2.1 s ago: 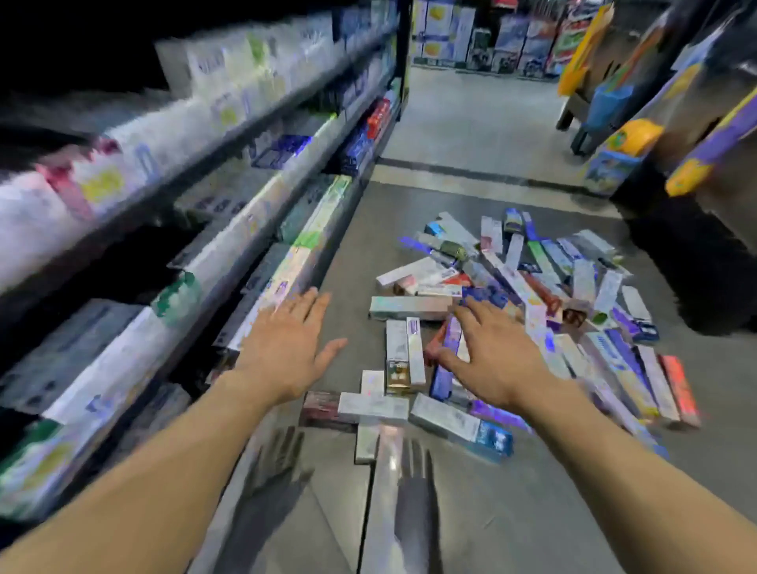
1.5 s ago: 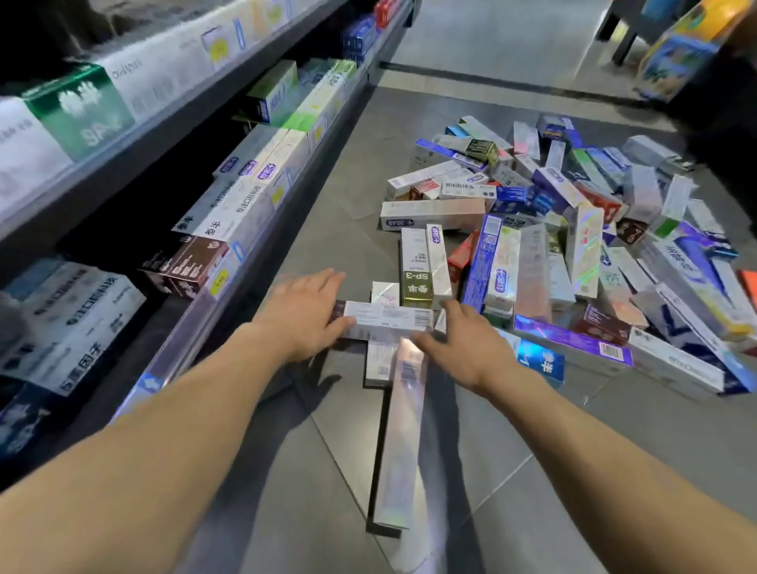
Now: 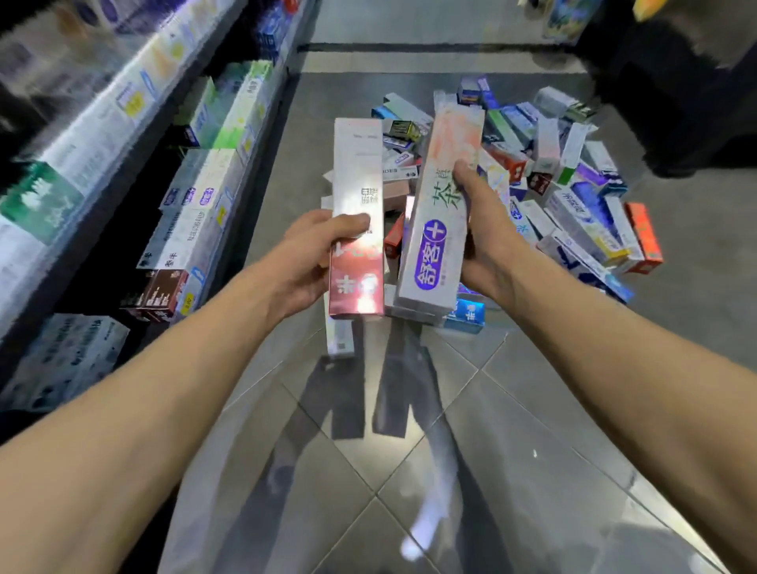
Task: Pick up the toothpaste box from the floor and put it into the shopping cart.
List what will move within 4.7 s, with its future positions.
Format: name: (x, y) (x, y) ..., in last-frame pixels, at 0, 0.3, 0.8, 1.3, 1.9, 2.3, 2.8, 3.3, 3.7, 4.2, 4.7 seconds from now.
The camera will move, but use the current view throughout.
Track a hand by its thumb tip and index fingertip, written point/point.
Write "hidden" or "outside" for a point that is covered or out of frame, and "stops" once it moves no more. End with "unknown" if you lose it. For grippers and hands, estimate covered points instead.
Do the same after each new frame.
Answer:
white and dark red SP-1 toothpaste box: (357, 218) outside hidden hidden hidden hidden hidden hidden hidden hidden hidden
left hand: (367, 230)/(368, 229) outside unknown
right hand: (454, 172)/(419, 191) outside unknown

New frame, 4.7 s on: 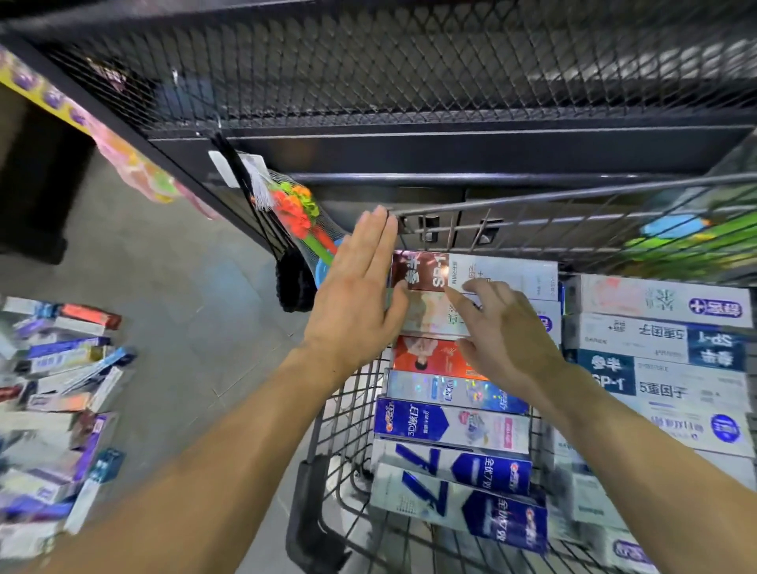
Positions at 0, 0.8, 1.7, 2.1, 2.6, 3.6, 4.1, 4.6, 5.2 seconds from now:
white and peach tea toothpaste box: (461, 316) (475, 309) stops
white toothpaste box with pink print and purple side: outside outside outside outside outside outside (60, 573) outside outside
white and teal SP-1 toothpaste box: (92, 492) (92, 492) (92, 492) (92, 492) (92, 492) (92, 492) (88, 501) (15, 533) outside
left hand: (399, 282)/(385, 219) outside unknown

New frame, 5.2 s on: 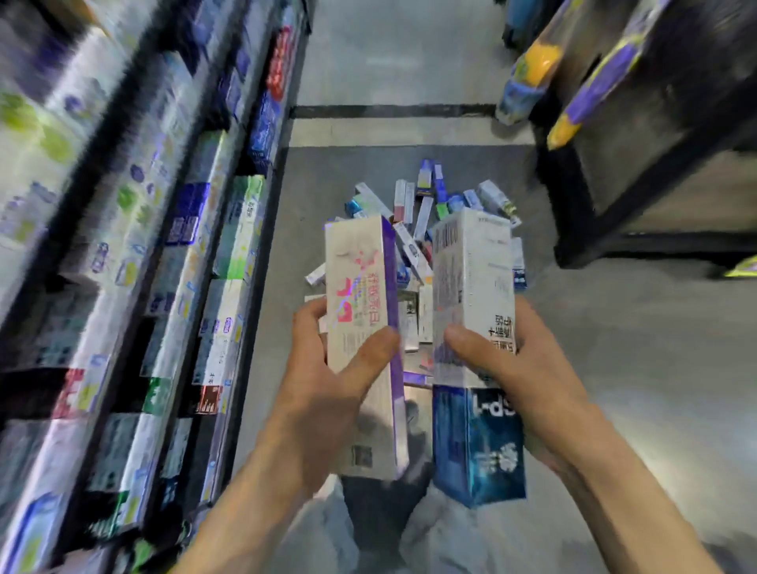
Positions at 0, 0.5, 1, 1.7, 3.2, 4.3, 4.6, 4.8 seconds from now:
white toothpaste box with pink print and purple side: (365, 346) hidden hidden hidden outside hidden hidden hidden
white and teal SP-1 toothpaste box: (475, 355) hidden hidden hidden outside hidden hidden hidden

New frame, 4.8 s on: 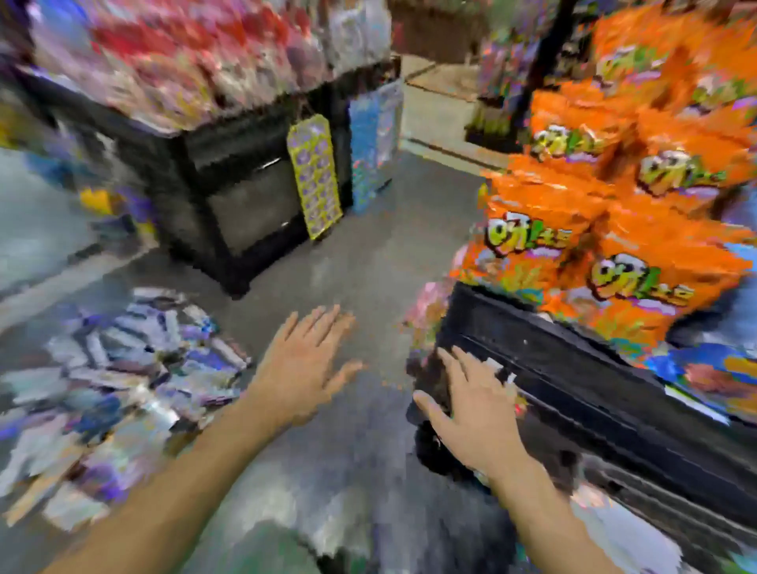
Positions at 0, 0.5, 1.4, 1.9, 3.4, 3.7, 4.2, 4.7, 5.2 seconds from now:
white and gold SP-3 toothpaste box: hidden hidden (75, 523) (75, 523) (75, 523) (72, 522) (44, 510) outside outside
white toothpaste box with orange fruit picture: hidden hidden (66, 502) (66, 502) (62, 502) (77, 476) (77, 463) outside outside
left hand: (358, 360)/(341, 335) outside outside (32, 524)/(14, 534) (53, 535)/(29, 541) (78, 506)/(55, 530) (52, 498)/(29, 511) outside outside
right hand: (417, 390)/(441, 359) outside/(19, 373) outside/(11, 414) (64, 495)/(69, 475) (55, 497)/(56, 503) (71, 471)/(69, 479) (68, 466)/(70, 465) outside outside

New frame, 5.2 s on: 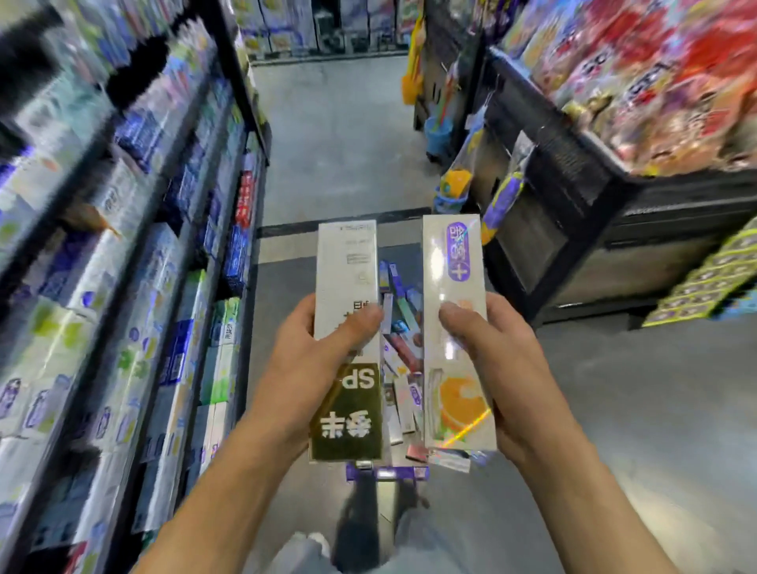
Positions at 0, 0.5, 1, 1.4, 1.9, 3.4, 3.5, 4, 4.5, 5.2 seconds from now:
white and gold SP-3 toothpaste box: (348, 341) (478, 331) outside hidden hidden outside outside outside stops
white toothpaste box with orange fruit picture: (458, 331) (651, 403) hidden hidden hidden hidden hidden hidden hidden hidden
left hand: (379, 318)/(364, 302) (546, 310)/(515, 282) unknown
right hand: (440, 316)/(439, 303) (631, 365)/(628, 344) unknown

